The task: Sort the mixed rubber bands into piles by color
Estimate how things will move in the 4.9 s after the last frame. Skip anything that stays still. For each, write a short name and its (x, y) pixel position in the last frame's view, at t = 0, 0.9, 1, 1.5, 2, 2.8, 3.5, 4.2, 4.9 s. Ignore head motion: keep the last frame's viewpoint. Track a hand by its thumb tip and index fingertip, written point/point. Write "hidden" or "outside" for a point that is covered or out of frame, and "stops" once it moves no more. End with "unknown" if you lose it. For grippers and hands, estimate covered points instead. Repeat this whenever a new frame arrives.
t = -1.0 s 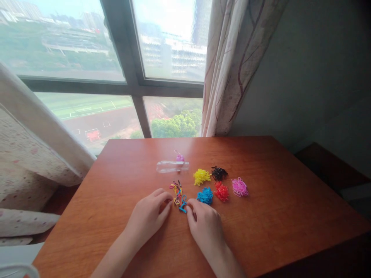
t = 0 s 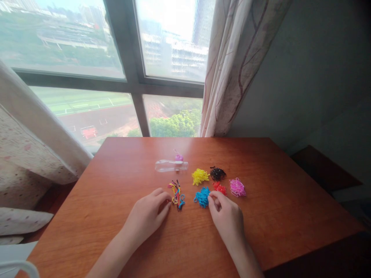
yellow rubber band: (174, 201) (174, 201) (174, 201) (175, 195) (198, 173) hidden hidden hidden hidden
blue rubber band: (181, 206) (181, 206) (181, 206) (181, 206) (181, 206) (182, 203) (205, 199) (207, 196) hidden
left hand: (168, 202)/(171, 207) (168, 201)/(173, 201) (169, 201)/(174, 201) (172, 197)/(176, 199) (194, 176)/(195, 178) (166, 196)/(166, 200) (165, 197)/(166, 201) stops
right hand: (211, 197)/(209, 198) (188, 211)/(182, 214) (187, 212)/(182, 215) (188, 212)/(182, 216) (188, 213)/(182, 215) (187, 207)/(183, 206) (208, 204)/(206, 208) (210, 197)/(209, 200) (184, 211)/(181, 211)

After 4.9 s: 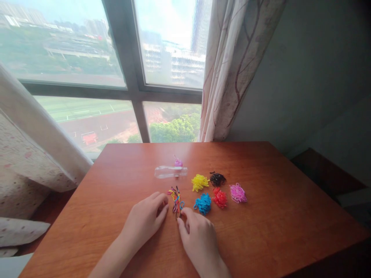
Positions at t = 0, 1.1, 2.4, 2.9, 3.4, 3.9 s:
black rubber band: (180, 215) (223, 179) hidden hidden hidden hidden
black rubber band: (176, 216) (176, 216) (176, 213) (182, 200) (223, 173) (222, 172)
left hand: (164, 207)/(165, 210) (164, 207)/(165, 211) (173, 216)/(173, 219) (178, 202)/(178, 206) (220, 174)/(218, 176) (220, 172)/(218, 174)
right hand: (184, 219)/(181, 219) (228, 180)/(227, 182) (193, 218)/(188, 221) (193, 218)/(188, 226) stops

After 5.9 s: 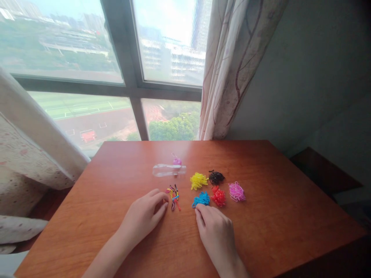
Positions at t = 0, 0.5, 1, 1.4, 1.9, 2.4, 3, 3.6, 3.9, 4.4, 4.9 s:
red rubber band: (179, 208) (179, 209) (179, 210) (178, 209) (189, 212) (225, 202) (222, 197) hidden hidden hidden hidden
black rubber band: hidden hidden hidden hidden (173, 207) (173, 207) (173, 207) (173, 207) (173, 207) (173, 202) (213, 172)
left hand: (164, 204)/(169, 206) (169, 210)/(167, 212) (170, 208)/(170, 213) (170, 209)/(170, 215) (169, 211)/(170, 215) (171, 211)/(170, 215) (170, 211)/(170, 215) (170, 210)/(170, 215) (169, 210)/(170, 214) (168, 206)/(172, 208) (208, 175)/(210, 177)
right hand: (200, 209)/(196, 215) (186, 216)/(182, 225) (186, 217)/(180, 223) (182, 212)/(180, 214) (192, 212)/(189, 218) (228, 201)/(227, 205) (225, 197)/(224, 200) (215, 204)/(212, 206) (188, 216)/(184, 221) (186, 220)/(181, 225) (186, 220)/(180, 224)

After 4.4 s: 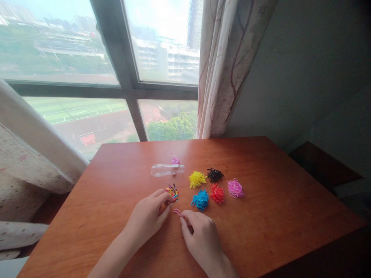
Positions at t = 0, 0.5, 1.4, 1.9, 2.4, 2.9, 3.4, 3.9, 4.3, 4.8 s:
pink rubber band: (177, 212) (177, 212) (178, 212) (177, 211) (185, 211) (241, 185) (236, 176) (239, 181) (236, 179) (234, 179)
black rubber band: (172, 202) (211, 170) (211, 169) hidden hidden hidden hidden hidden hidden hidden
left hand: (168, 205)/(171, 207) (207, 173)/(208, 175) (209, 172)/(209, 173) (168, 197)/(171, 198) (166, 201)/(169, 204) stops
right hand: (186, 219)/(181, 223) (185, 219)/(180, 223) (186, 218)/(181, 224) (182, 214)/(181, 220) (190, 211)/(187, 216) (244, 185)/(243, 187) (240, 177)/(240, 179) (242, 181)/(241, 183) (239, 179)/(239, 181) (237, 178)/(236, 181)

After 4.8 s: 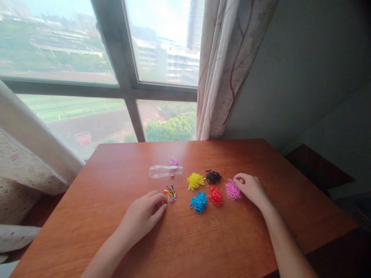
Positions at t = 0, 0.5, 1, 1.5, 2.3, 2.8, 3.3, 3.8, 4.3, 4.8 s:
bunch of mixed-color rubber bands: (170, 195) (170, 195) (170, 195) (170, 195) (171, 205) (169, 215) (168, 216) (168, 217) (169, 213) (169, 213)
left hand: (164, 205)/(167, 208) (163, 205)/(167, 208) (164, 205)/(167, 208) (162, 202)/(165, 204) (163, 206)/(165, 210) (162, 208)/(166, 210) (158, 215)/(161, 219) (158, 219)/(161, 224) (159, 213)/(161, 217) (161, 206)/(166, 205)
right hand: (236, 180)/(235, 183) (232, 180)/(233, 183) (239, 184)/(239, 187) (220, 189)/(217, 194) (177, 210)/(175, 209) (177, 217)/(175, 223) (176, 221)/(171, 221) (176, 226)/(171, 226) (178, 221)/(173, 213) (177, 221)/(173, 216)

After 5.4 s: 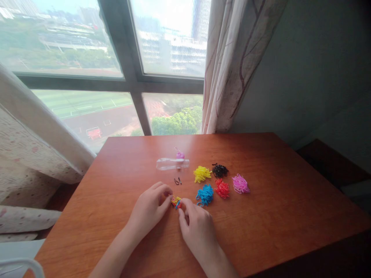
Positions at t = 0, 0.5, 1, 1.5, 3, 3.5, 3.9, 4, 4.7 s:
yellow rubber band: (173, 198) (193, 176) (198, 167) hidden hidden hidden hidden hidden hidden
black rubber band: (170, 208) (170, 208) (170, 208) (171, 204) (227, 172) (226, 170) hidden hidden hidden
left hand: (169, 197)/(171, 200) (187, 179)/(189, 181) (196, 170)/(199, 169) (166, 188)/(169, 189) (167, 191)/(169, 192) (167, 192)/(170, 192) (168, 198)/(169, 202) (168, 198)/(169, 202) (168, 195)/(169, 198)
right hand: (184, 212)/(179, 207) (184, 212)/(178, 210) (184, 212)/(177, 209) (177, 213)/(173, 211) (231, 173)/(230, 175) (231, 172)/(229, 172) (193, 206)/(190, 211) (188, 211)/(185, 215) (185, 205)/(183, 208)

